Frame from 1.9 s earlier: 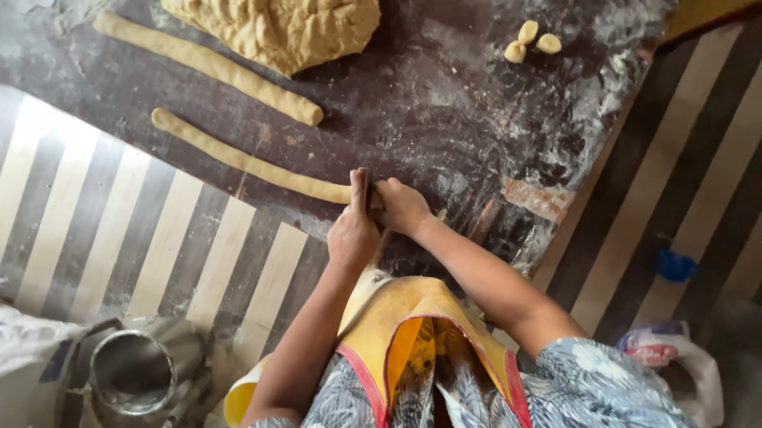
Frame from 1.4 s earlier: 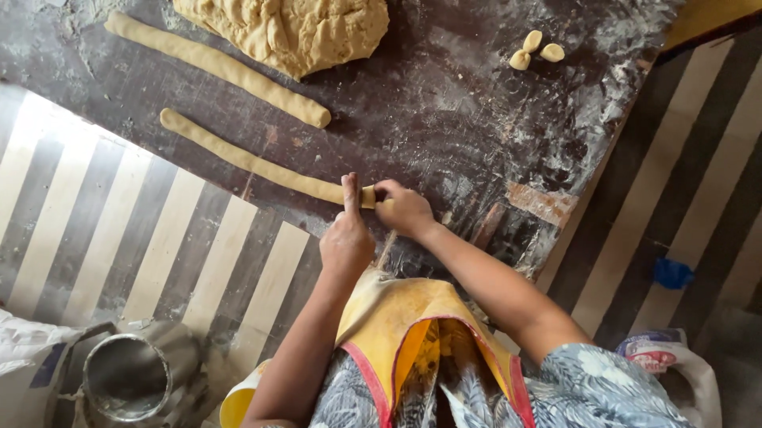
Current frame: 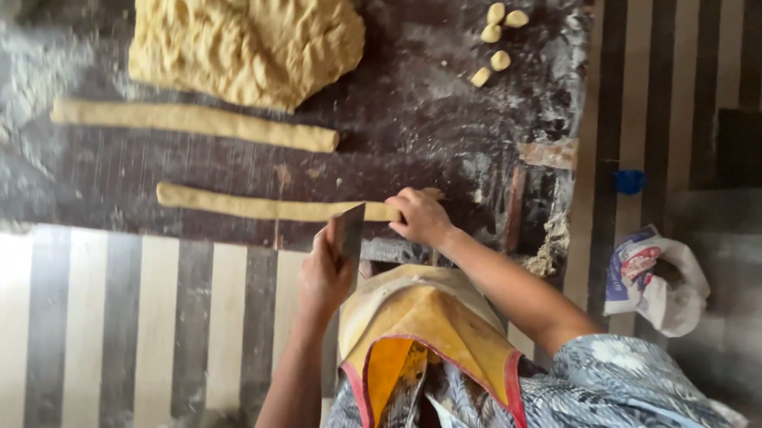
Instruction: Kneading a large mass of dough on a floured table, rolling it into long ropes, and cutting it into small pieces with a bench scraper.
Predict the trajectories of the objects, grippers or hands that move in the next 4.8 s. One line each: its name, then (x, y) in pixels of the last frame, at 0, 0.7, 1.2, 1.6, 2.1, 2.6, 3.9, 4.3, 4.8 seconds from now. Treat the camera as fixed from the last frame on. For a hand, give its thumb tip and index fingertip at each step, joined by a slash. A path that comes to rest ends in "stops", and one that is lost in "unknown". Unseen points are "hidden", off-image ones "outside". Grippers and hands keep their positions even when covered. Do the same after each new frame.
metal bench scraper: (350, 235) (398, 219) (395, 225) (393, 213) (378, 220) (378, 239) (349, 234) (353, 220) (337, 224)
thinner dough rope: (276, 210) (294, 216) (307, 216) (300, 218) (277, 218) (277, 218) (277, 218) (271, 226) (257, 215)
handful of dough pieces: hidden hidden (446, 213) (421, 213) (415, 214) (499, 154) (534, 75) stops
handful of dough pieces: hidden hidden hidden hidden hidden hidden (382, 219) (358, 224) (391, 212)
left hand: (342, 253)/(328, 226) (400, 240)/(385, 193) (392, 244)/(380, 201) (395, 235)/(377, 193) (380, 247)/(361, 201) (377, 257)/(365, 217) (351, 257)/(332, 212) (356, 244)/(338, 200) (340, 243)/(320, 201)
right hand: (390, 224)/(388, 202) (399, 224)/(398, 213) (412, 221)/(407, 210) (396, 228)/(396, 211) (393, 225)/(384, 209) (469, 147)/(458, 143) (375, 220)/(369, 213) (359, 233)/(354, 212) (343, 224)/(348, 209)

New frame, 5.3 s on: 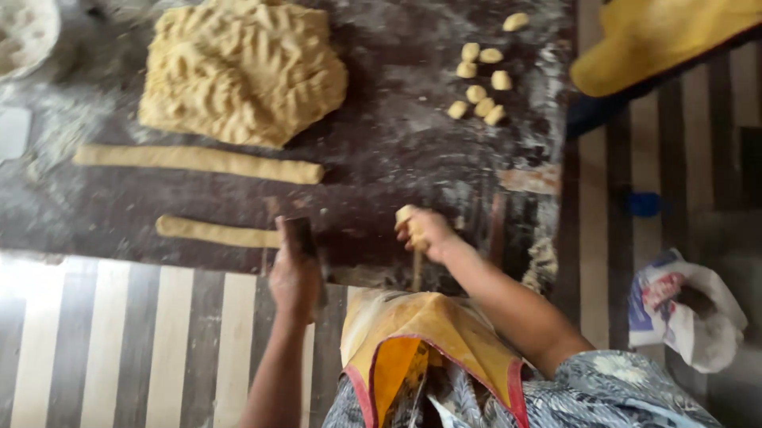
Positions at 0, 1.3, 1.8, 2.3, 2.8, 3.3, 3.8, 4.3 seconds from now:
metal bench scraper: (301, 247) (325, 235) (295, 246) (300, 250) (298, 233) (298, 231) (273, 232) (294, 226)
thinner dough rope: (224, 234) (244, 225) (234, 230) (234, 230) (222, 231) (222, 211) (222, 211) (232, 218)
handful of dough pieces: hidden hidden (345, 242) (337, 245) (393, 205) (457, 160) (468, 111) (468, 111)
left hand: (316, 249)/(280, 217) (322, 255)/(316, 209) (295, 274)/(284, 223) (297, 271)/(288, 223) (299, 254)/(282, 209) (296, 250)/(284, 208) (269, 247)/(244, 201) (294, 247)/(282, 202)
right hand: (409, 205)/(400, 215) (333, 242)/(333, 228) (336, 244)/(334, 234) (328, 249)/(333, 234) (305, 245)/(305, 221) (474, 144)/(463, 139) (335, 221)/(341, 198) (307, 240)/(304, 221)

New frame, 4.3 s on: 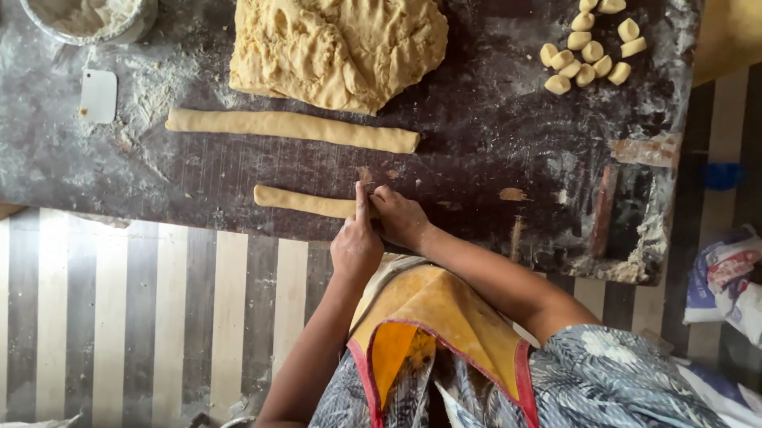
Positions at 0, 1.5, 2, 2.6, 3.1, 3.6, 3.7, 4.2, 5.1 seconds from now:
metal bench scraper: (367, 207) (333, 210) (317, 216) (334, 217) (274, 240) (285, 218) (288, 219) (247, 233) (248, 220)
thinner dough rope: (310, 203) (298, 209) (272, 198) (272, 198) (272, 198) (265, 213) (263, 214) (214, 215) (214, 215)
handful of dough pieces: hidden (347, 213) (425, 204) (575, 121) stops
handful of dough pieces: hidden hidden hidden hidden (308, 214) (302, 220) (301, 222) (301, 217) (271, 219)
left hand: (368, 228)/(354, 184) (347, 225)/(316, 186) (330, 222)/(299, 191) (335, 230)/(312, 199) (277, 256)/(247, 222) (291, 240)/(271, 192) (295, 240)/(275, 192) (253, 258)/(228, 212) (251, 245)/(230, 198)
right hand: (374, 220)/(370, 201) (347, 218)/(347, 198) (423, 182)/(409, 196) (517, 156)/(511, 141) (338, 238)/(337, 203) (307, 229)/(305, 215) (306, 228)/(301, 211) (301, 221)/(301, 210) (278, 221)/(287, 210)

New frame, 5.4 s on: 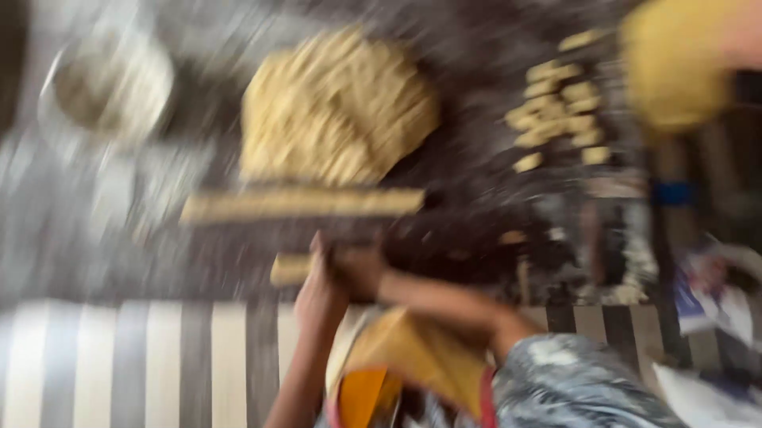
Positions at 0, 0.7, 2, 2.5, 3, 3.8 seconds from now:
metal bench scraper: (330, 262) (321, 252) (335, 261) (346, 251) (328, 264) (313, 272)
thinner dough rope: (295, 269) (290, 242) (323, 256) (322, 256) (318, 262) hidden
handful of dough pieces: (388, 240) (523, 170) stops
left hand: (337, 274)/(326, 241) (321, 271)/(300, 230) (336, 281)/(327, 240) (343, 278)/(331, 232) (330, 287)/(314, 242) (311, 295)/(294, 252)
right hand: (336, 279)/(341, 267) (488, 177)/(483, 174) (343, 275)/(346, 255) (350, 272)/(351, 261) (339, 274)/(338, 252) (338, 276)/(344, 261)

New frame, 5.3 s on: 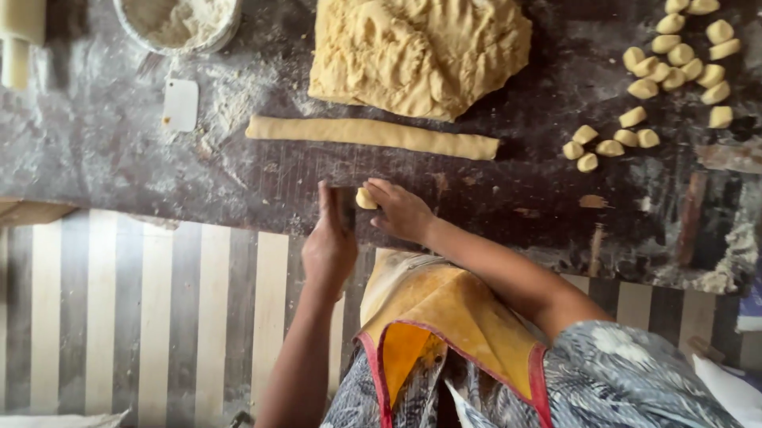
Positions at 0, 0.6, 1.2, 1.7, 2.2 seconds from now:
metal bench scraper: (343, 210) (363, 193) (327, 202) (308, 237) (371, 191)
small dough piece: (366, 199) (393, 196) (672, 171) stops
tiny dough scrap: hidden hidden (388, 200) (386, 183) hidden
left hand: (347, 222)/(319, 184) (368, 201)/(344, 165) (317, 204)/(282, 181) (300, 235)/(266, 216) (363, 177)/(358, 166)
right hand: (376, 221)/(370, 185) (392, 201)/(393, 187) (582, 163)/(585, 153) (387, 193)/(391, 198) (440, 62)/(461, 14)

